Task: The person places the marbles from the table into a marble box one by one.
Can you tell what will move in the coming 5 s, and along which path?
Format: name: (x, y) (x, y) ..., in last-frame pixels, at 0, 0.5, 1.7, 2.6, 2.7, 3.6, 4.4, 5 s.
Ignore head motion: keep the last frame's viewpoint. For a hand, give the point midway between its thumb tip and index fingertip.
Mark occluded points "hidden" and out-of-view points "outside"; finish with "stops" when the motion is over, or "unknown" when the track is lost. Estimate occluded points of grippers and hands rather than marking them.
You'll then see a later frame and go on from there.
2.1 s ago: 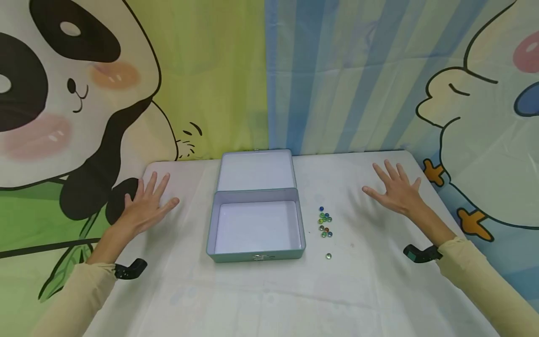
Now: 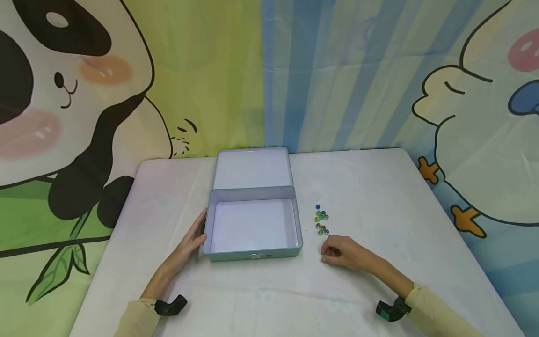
clear greenish marble: (323, 256) (322, 251) (235, 198) (212, 212) (214, 212) (217, 215) (222, 216) (222, 216)
right hand: (321, 260) (321, 251) (236, 201) (211, 215) (212, 215) (218, 216) (304, 217) (324, 234)

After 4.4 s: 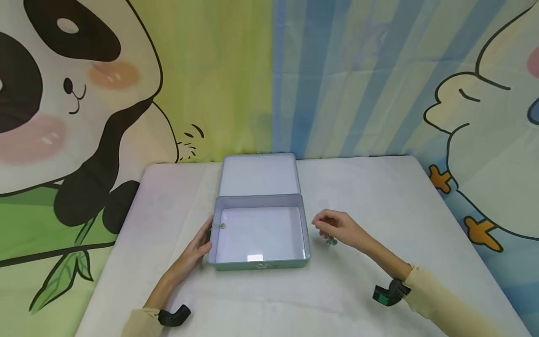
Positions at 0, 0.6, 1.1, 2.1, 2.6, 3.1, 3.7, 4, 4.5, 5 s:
blue swirl marble: (334, 242) (334, 240) (335, 241) (303, 211) (258, 210) (230, 224) (226, 223) (226, 222) (237, 229) (237, 229)
right hand: (312, 226) (332, 243) (332, 244) (300, 213) (254, 211) (227, 224) (223, 225) (223, 225) (223, 221) (276, 207)

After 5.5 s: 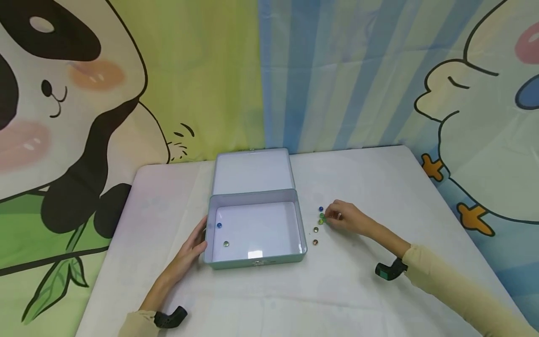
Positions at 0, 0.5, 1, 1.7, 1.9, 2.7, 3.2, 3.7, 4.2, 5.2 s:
teal glass marble: (328, 220) (329, 221) (329, 221) (320, 203) (312, 197) (259, 203) (236, 217) (227, 222) (223, 223) (230, 244)
right hand: (325, 220) (328, 223) (328, 222) (319, 204) (311, 198) (257, 205) (234, 217) (223, 223) (221, 224) (277, 217)

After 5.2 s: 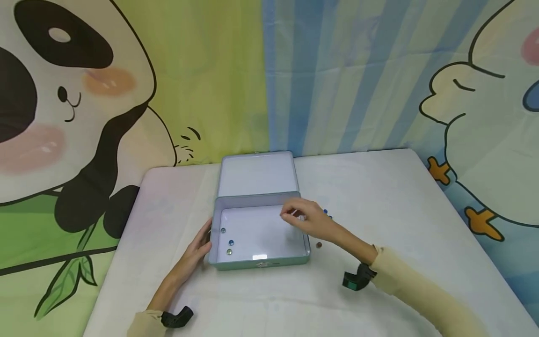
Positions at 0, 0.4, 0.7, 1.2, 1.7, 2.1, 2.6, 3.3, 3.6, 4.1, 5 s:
red glass marble: (318, 244) (318, 244) (317, 244) (318, 245) (318, 245) (319, 243) (309, 219) (242, 220) (229, 227) (223, 225) (230, 232)
right hand: (280, 219) (322, 244) (314, 247) (316, 248) (316, 248) (317, 245) (307, 221) (239, 221) (226, 228) (221, 228) (225, 226)

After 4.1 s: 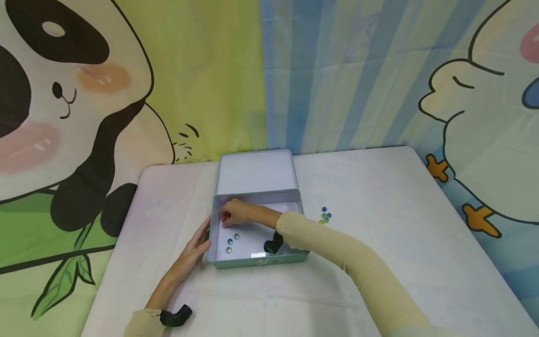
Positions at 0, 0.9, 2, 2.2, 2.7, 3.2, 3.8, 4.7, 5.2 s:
red glass marble: (223, 224) (234, 234) stops
dark blue marble: (329, 215) (329, 215) (330, 216) (330, 216) (329, 215) (330, 208) (315, 192) (261, 190) (230, 209)
right hand: (220, 226) (224, 224) (325, 218) (329, 220) (327, 218) (329, 210) (313, 195) (259, 193) (228, 211)

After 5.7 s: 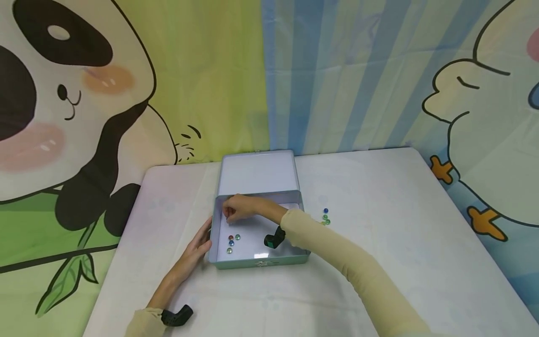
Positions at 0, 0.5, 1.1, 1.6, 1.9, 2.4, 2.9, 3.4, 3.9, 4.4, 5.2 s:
green glass marble: hidden hidden hidden hidden hidden hidden (312, 243) (312, 242) (308, 216) (266, 207) (239, 220)
right hand: (223, 221) (223, 221) (221, 218) (244, 215) (279, 203) (313, 237) (309, 244) (309, 244) (306, 217) (264, 210) (236, 223)

